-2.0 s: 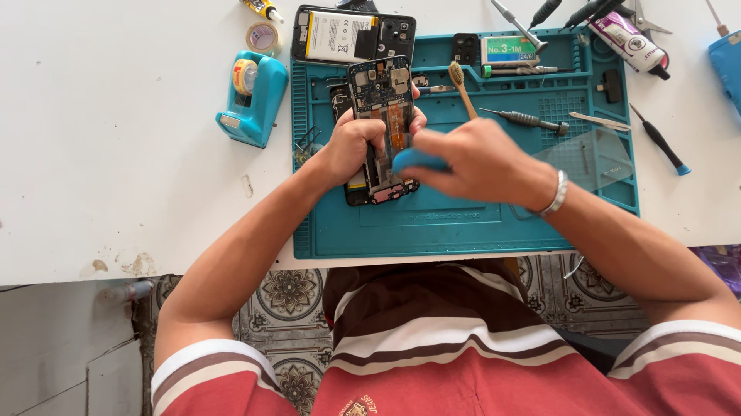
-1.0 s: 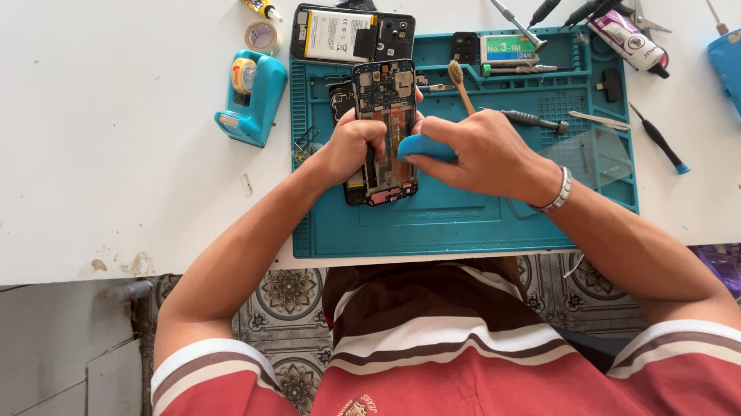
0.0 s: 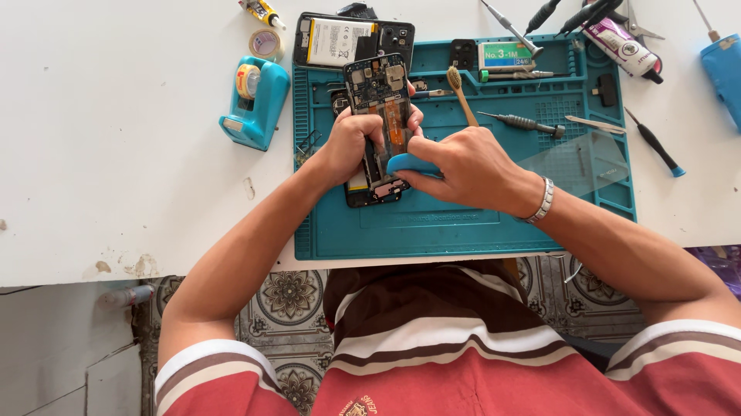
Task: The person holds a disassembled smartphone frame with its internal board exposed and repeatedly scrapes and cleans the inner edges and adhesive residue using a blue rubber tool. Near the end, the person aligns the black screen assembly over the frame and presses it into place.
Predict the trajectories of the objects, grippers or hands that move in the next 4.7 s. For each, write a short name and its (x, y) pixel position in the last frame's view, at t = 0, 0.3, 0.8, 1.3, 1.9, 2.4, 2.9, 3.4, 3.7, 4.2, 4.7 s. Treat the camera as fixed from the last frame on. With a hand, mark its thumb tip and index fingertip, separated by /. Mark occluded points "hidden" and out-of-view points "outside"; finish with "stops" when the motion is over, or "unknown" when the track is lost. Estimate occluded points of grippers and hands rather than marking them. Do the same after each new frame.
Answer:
blue plastic scraper card: (413, 164) (417, 159) (427, 143) (418, 161) (422, 155) (434, 136) (423, 155) (427, 148) (428, 147) (430, 150) (434, 150)
right hand: (402, 181)/(427, 165) (407, 176)/(424, 153) (417, 158)/(432, 139) (407, 177)/(423, 156) (411, 171)/(428, 148) (421, 152)/(447, 139) (411, 170)/(433, 152) (414, 165)/(430, 144) (415, 164)/(430, 142) (414, 166)/(439, 149) (416, 168)/(450, 151)

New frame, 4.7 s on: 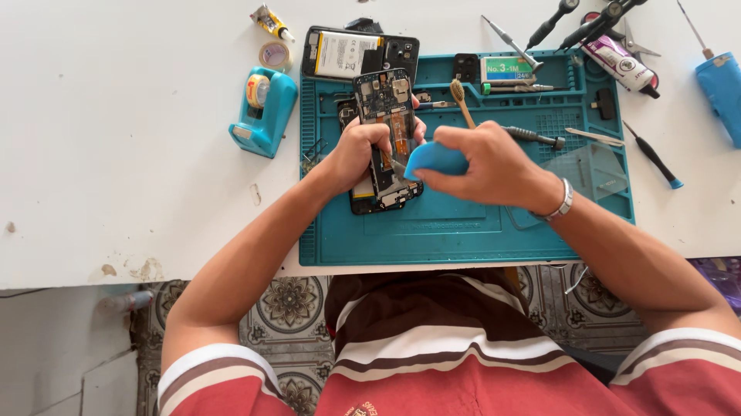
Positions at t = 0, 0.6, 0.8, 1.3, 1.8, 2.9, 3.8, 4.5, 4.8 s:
blue plastic scraper card: (437, 159) (426, 165) (431, 161) (447, 138) (440, 142) (444, 136) (425, 159) (436, 145) (436, 145)
left hand: (385, 141)/(418, 103) (384, 141)/(419, 104) (386, 141)/(419, 105) (385, 143)/(418, 105) (387, 144)/(420, 109) (399, 125)/(424, 122) (398, 121)/(424, 114) stops
right hand: (419, 177)/(452, 161) (414, 183)/(433, 165) (418, 178)/(442, 162) (428, 156)/(460, 148) (421, 165)/(451, 155) (420, 160)/(455, 153) (408, 175)/(442, 167) (416, 167)/(449, 160) (416, 169)/(449, 159)

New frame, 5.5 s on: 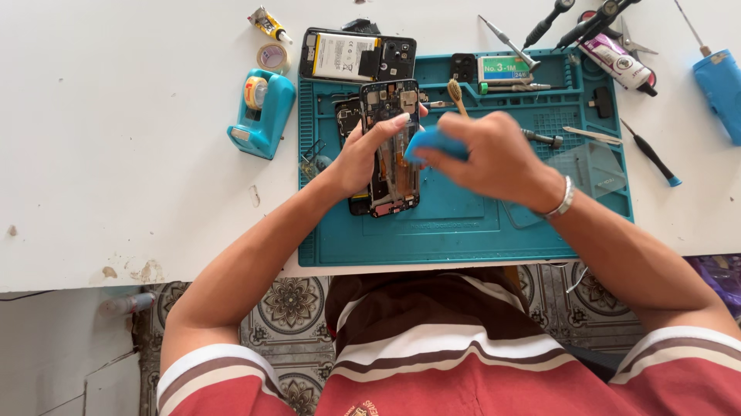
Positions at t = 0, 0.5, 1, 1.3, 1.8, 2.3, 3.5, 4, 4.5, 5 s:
disassembled smartphone with black screen: (391, 148) (392, 150) (400, 157) (403, 154) (408, 150) (411, 161) (408, 160) (401, 150) (384, 154) (387, 159)
blue plastic scraper card: (437, 143) (449, 125) (450, 136) (464, 102) (449, 103) (443, 114) (487, 77) (475, 113) (472, 100) (453, 111)
wooden toothbrush: (464, 112) (464, 112) (464, 112) (464, 112) (464, 112) (464, 112) (464, 112) (477, 147) (478, 89) (432, 128)
left hand: (394, 119)/(420, 114) (375, 103)/(419, 99) (414, 143)/(415, 88) (409, 136)/(425, 104) (415, 152)/(434, 120) (409, 167)/(437, 134) (417, 140)/(415, 115) (392, 114)/(425, 120) (335, 77)/(414, 89) (356, 91)/(413, 104)
right hand: (418, 162)/(451, 156) (435, 138)/(454, 137) (441, 146)/(433, 133) (451, 111)/(448, 100) (454, 118)/(442, 97) (438, 129)/(446, 107) (485, 70)/(501, 81) (465, 153)/(499, 112) (482, 122)/(485, 90) (430, 131)/(459, 108)

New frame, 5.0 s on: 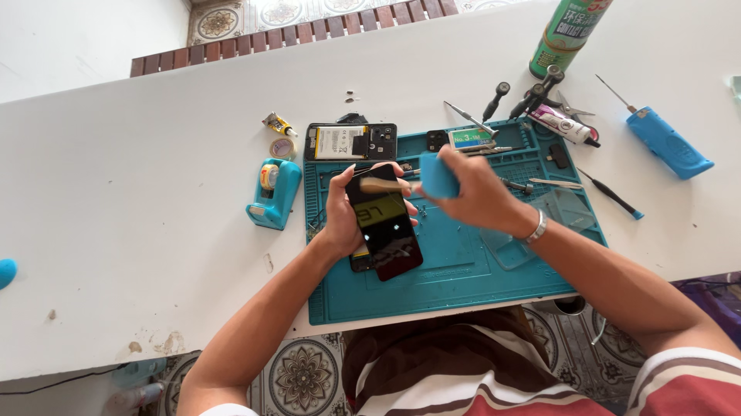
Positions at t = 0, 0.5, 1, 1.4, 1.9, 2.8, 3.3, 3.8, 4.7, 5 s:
disassembled smartphone with black screen: (384, 222) (391, 233) stops
blue plastic scraper card: (438, 176) (423, 196) (422, 191) (424, 195) (428, 182) (434, 178) (437, 176) (445, 170) (442, 177) (424, 218)
wooden toothbrush: (415, 190) (407, 201) (409, 195) (411, 201) (420, 189) (426, 188) (428, 188) (435, 183) (433, 186) (412, 228)
left hand: (352, 167)/(402, 173) (344, 169)/(403, 172) (354, 168)/(404, 175) (363, 170)/(408, 173) (366, 172)/(400, 179) (373, 175)/(399, 180) (382, 180)/(401, 178) stops
right hand: (421, 194)/(443, 173) (415, 202)/(423, 189) (412, 200)/(414, 189) (412, 204)/(417, 197) (420, 197)/(425, 186) (422, 194)/(438, 188) (423, 193)/(438, 185) (428, 190)/(445, 180) (428, 196)/(439, 185) (423, 231)/(416, 216)

